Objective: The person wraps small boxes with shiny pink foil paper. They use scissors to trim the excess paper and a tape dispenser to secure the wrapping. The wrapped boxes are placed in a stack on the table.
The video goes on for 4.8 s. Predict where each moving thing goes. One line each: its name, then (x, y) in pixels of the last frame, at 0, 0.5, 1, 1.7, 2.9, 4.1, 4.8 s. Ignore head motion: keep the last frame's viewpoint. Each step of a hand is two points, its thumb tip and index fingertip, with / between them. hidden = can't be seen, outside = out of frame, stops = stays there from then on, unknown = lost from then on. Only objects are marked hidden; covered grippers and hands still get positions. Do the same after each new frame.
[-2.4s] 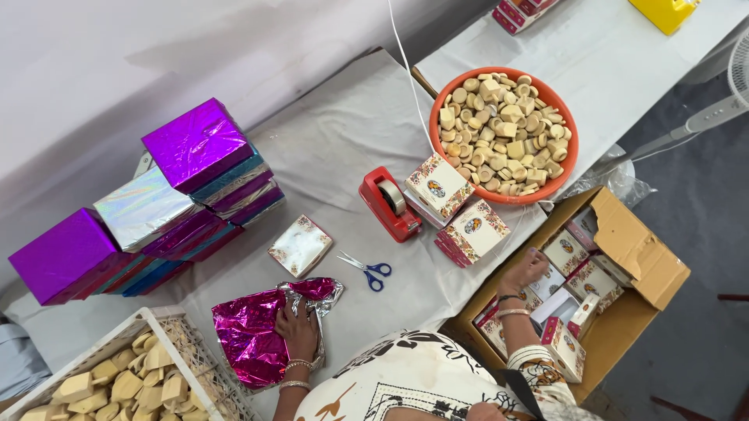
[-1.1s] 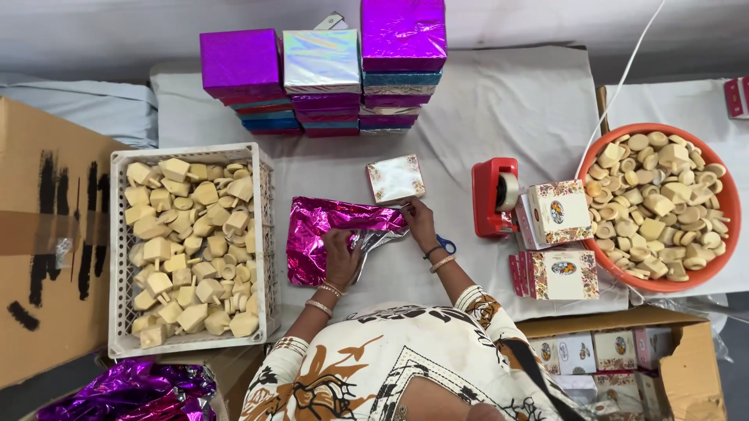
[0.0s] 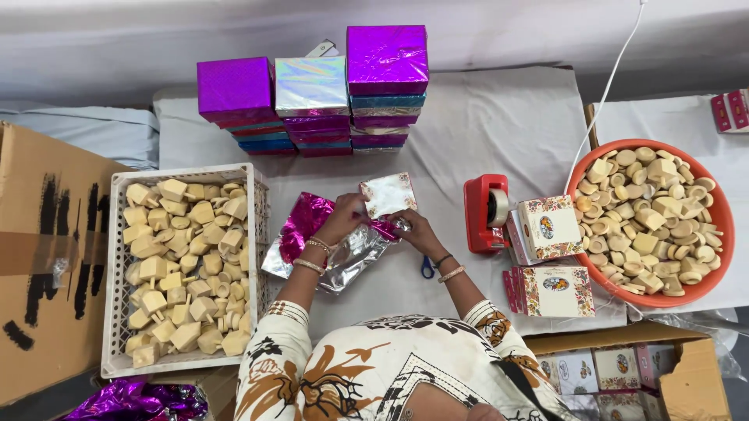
shiny pink foil sheet: (325, 240) (333, 251) (325, 247) (322, 244) (333, 237) (338, 236) (341, 235)
floral printed box lid with oval logo: (557, 291) (557, 291) (557, 291) (557, 291) (441, 247) (556, 284) (561, 278)
left hand: (365, 215)/(364, 197) (393, 308)/(408, 287) (388, 288)/(384, 288) (374, 256)/(363, 234) (380, 269)/(381, 247) (384, 267)/(388, 246) (385, 268)/(389, 245)
right hand: (394, 230)/(390, 217) (401, 226)/(395, 223) (384, 245)/(389, 239) (391, 259)/(394, 244) (414, 267)/(419, 249) (552, 289)/(583, 303) (528, 288)/(559, 281)

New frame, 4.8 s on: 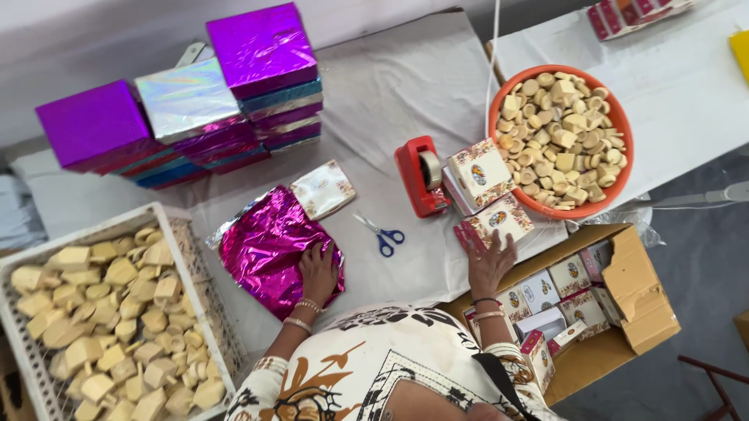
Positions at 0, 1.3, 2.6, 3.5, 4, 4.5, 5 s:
floral printed box lid with oval logo: (497, 223) (476, 220) stops
left hand: (333, 267)/(330, 243) (327, 280)/(328, 254) (323, 271)/(313, 237) (312, 267)/(311, 241) (307, 267)/(314, 239) (311, 263)/(318, 253) (322, 268)/(319, 246)
right hand: (471, 244)/(496, 230) (318, 245)/(304, 239) (335, 250)/(324, 234) (371, 251)/(367, 241) (328, 272)/(336, 266) (333, 265)/(337, 262) (328, 253)/(336, 254)

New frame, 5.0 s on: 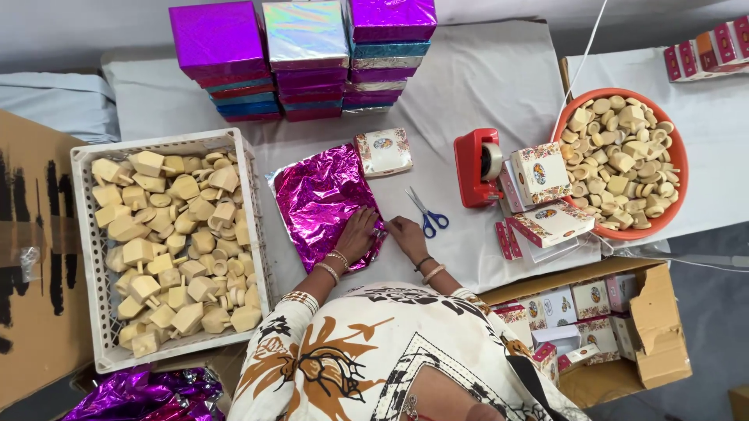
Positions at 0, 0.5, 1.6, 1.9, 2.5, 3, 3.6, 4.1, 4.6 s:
blue-handled scissors: (426, 214) (425, 214) (406, 258) (405, 253) (410, 258) (410, 256) (409, 257) (414, 258) (410, 253)
left hand: (373, 235)/(377, 214) (372, 240)/(377, 215) (382, 244)/(377, 214) (382, 243)/(378, 213) (382, 242)/(378, 213) (383, 238)/(378, 215) (386, 246)/(380, 225) (390, 247)/(386, 233) (384, 246)/(385, 242)
right hand: (386, 222)/(391, 225) (429, 224)/(429, 217) (416, 261)/(402, 257) (416, 255)/(402, 253) (421, 260)/(406, 258) (422, 257)/(407, 256) stops

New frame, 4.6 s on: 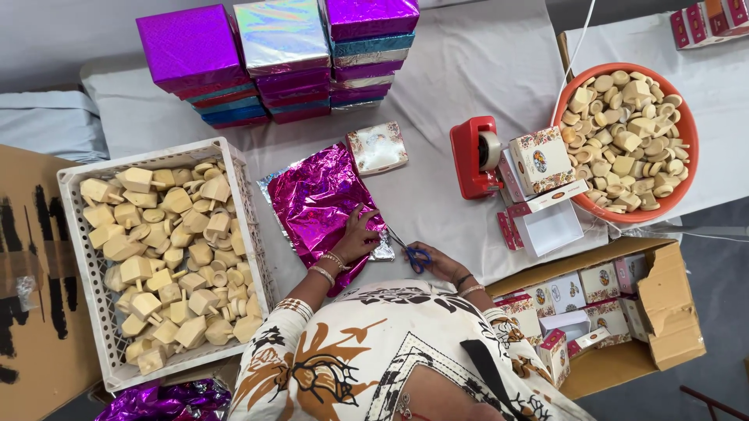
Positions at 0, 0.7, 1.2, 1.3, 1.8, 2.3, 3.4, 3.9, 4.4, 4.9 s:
blue-handled scissors: (407, 249) (409, 243) (414, 253) (412, 250) (402, 238) (396, 235) (396, 237) (393, 231) stops
right hand: (417, 253)/(404, 251) (417, 250)/(404, 245) (423, 256)/(409, 255) (420, 252)/(407, 251) (407, 241)/(396, 238) (400, 240)/(392, 233) (397, 244)/(391, 234) (394, 235)/(388, 230) (391, 232)/(386, 228) (391, 229)/(386, 225)

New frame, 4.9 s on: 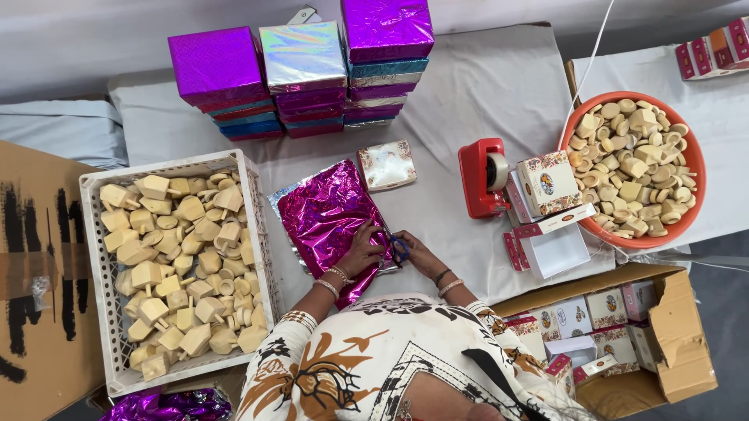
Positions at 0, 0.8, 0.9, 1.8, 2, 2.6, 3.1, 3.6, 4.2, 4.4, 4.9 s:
blue-handled scissors: (393, 242) (390, 233) (390, 233) (389, 235) (390, 236) (386, 231) (378, 224) (376, 222) stops
left hand: (382, 261)/(385, 252) (383, 260)/(386, 252) (384, 259)/(387, 251) (377, 241)/(366, 213) (377, 242)/(365, 215) (378, 244)/(366, 219) (377, 245)/(366, 218) (375, 246)/(367, 215) (376, 246)/(369, 214) (376, 246)/(369, 213) (366, 226)/(359, 206)
right hand: (394, 243)/(389, 239) (388, 238)/(385, 231) (388, 237)/(385, 230) (389, 239)/(383, 233) (390, 240)/(384, 233) (384, 234)/(380, 229) (376, 225)/(373, 222) (375, 223)/(371, 219) (373, 219)/(368, 215) stops

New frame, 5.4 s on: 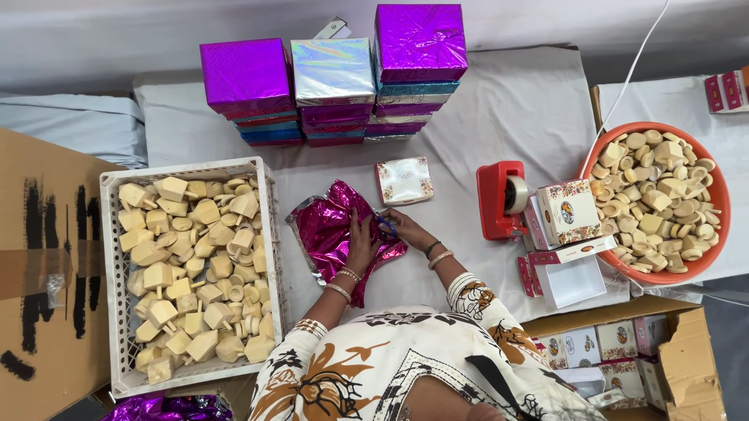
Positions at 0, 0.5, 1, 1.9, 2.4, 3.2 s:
blue-handled scissors: (383, 222) (380, 216) (373, 210) (362, 197) (409, 216) (456, 233)
left hand: (382, 242)/(371, 214) (382, 244)/(371, 211) (381, 243)/(370, 212) (384, 242)/(372, 213) (383, 244)/(372, 214) (367, 227)/(366, 222)
right hand: (379, 226)/(376, 220) (378, 222)/(374, 215) (372, 215)/(368, 209) (356, 201)/(354, 196) (400, 218)/(410, 198) (396, 230)/(391, 223)

